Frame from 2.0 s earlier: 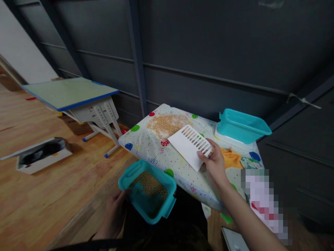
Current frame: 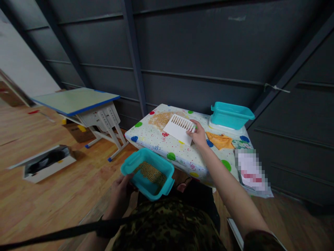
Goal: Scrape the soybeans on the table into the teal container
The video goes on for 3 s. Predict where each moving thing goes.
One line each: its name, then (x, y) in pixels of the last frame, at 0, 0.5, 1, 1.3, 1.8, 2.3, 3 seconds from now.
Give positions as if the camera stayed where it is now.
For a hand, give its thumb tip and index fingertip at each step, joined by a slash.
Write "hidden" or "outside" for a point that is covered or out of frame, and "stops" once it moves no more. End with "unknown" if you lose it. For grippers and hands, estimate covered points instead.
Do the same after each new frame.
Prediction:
teal plastic container: (148, 174) (149, 174) (149, 174) (149, 172) (148, 167) stops
white slotted scraper: (180, 129) (176, 129) (174, 131) (173, 133) (170, 136) (168, 137) (166, 139)
left hand: (136, 171)/(131, 183) (136, 171)/(131, 183) (135, 172)/(132, 183) (135, 171)/(131, 183) (136, 165)/(132, 175) stops
right hand: (186, 133)/(188, 121) (183, 134)/(184, 122) (181, 135)/(182, 123) (180, 136)/(180, 124) (175, 140)/(178, 127) (173, 141)/(177, 128) (172, 142)/(174, 129)

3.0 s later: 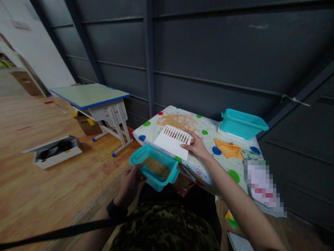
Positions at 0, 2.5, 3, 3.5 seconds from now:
teal plastic container: (154, 167) (151, 169) (149, 168) (146, 168)
white slotted scraper: (173, 142) (187, 121) (180, 122) (178, 124)
left hand: (144, 162)/(138, 172) (140, 165)/(136, 175) (138, 165)/(133, 176) (134, 165)/(130, 174)
right hand: (180, 145)/(182, 132) (194, 125)/(195, 114) (184, 126)/(189, 114) (182, 128)/(184, 114)

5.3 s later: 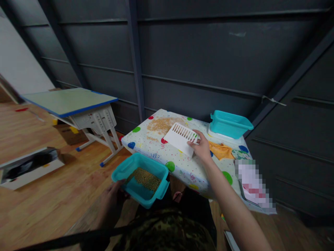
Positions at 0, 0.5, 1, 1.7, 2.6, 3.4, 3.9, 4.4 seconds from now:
white slotted scraper: (182, 139) (175, 139) (170, 143) (168, 145) (172, 141) (169, 138) (169, 137) (166, 137)
right hand: (188, 142)/(190, 131) (181, 143)/(184, 132) (177, 145)/(179, 134) (175, 148)/(178, 135) (178, 144)/(180, 132) (175, 142)/(178, 131) (174, 141)/(177, 129) (172, 141)/(174, 129)

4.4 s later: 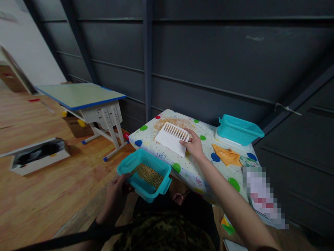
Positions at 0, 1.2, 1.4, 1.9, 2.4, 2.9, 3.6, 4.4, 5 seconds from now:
white slotted scraper: (173, 138) (171, 144) (170, 145) (176, 134) (169, 133) (167, 134) (168, 136) (168, 141) (170, 140)
right hand: (179, 142)/(182, 130) (178, 148)/(180, 136) (177, 149)/(179, 137) (181, 138)/(184, 126) (176, 138)/(178, 125) (174, 139)/(176, 126) (176, 140)/(177, 128) (174, 145)/(176, 132) (177, 144)/(179, 131)

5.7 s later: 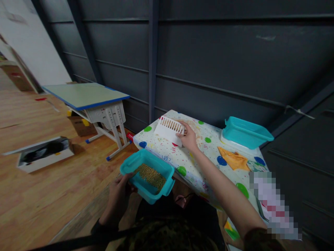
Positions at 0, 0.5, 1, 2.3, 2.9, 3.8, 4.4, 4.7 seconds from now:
white slotted scraper: (170, 130) (167, 132) (167, 132) (165, 138) (170, 146) (169, 135) (188, 125) (196, 129)
right hand: (176, 135)/(176, 122) (173, 136)/(173, 124) (174, 137)/(173, 124) (175, 142)/(172, 129) (178, 151)/(178, 137) (179, 140)/(177, 127) (196, 129)/(197, 119) (203, 137)/(204, 126)

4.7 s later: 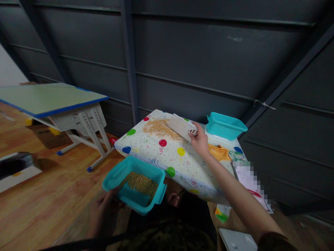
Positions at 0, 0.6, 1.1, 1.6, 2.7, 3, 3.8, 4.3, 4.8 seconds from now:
teal plastic container: (135, 184) (137, 186) (138, 187) (139, 188) (150, 193) (149, 192) (160, 199) stops
white slotted scraper: (182, 128) (177, 131) (173, 135) (178, 133) (173, 138) (176, 134) (185, 134) (183, 136) (182, 135)
right hand: (189, 134)/(189, 124) (185, 142)/(181, 133) (183, 145)/(176, 137) (187, 144)/(181, 136) (181, 145)/(180, 133) (184, 139)/(183, 127) (191, 136)/(195, 133) (190, 138)/(194, 134) (189, 138)/(192, 134)

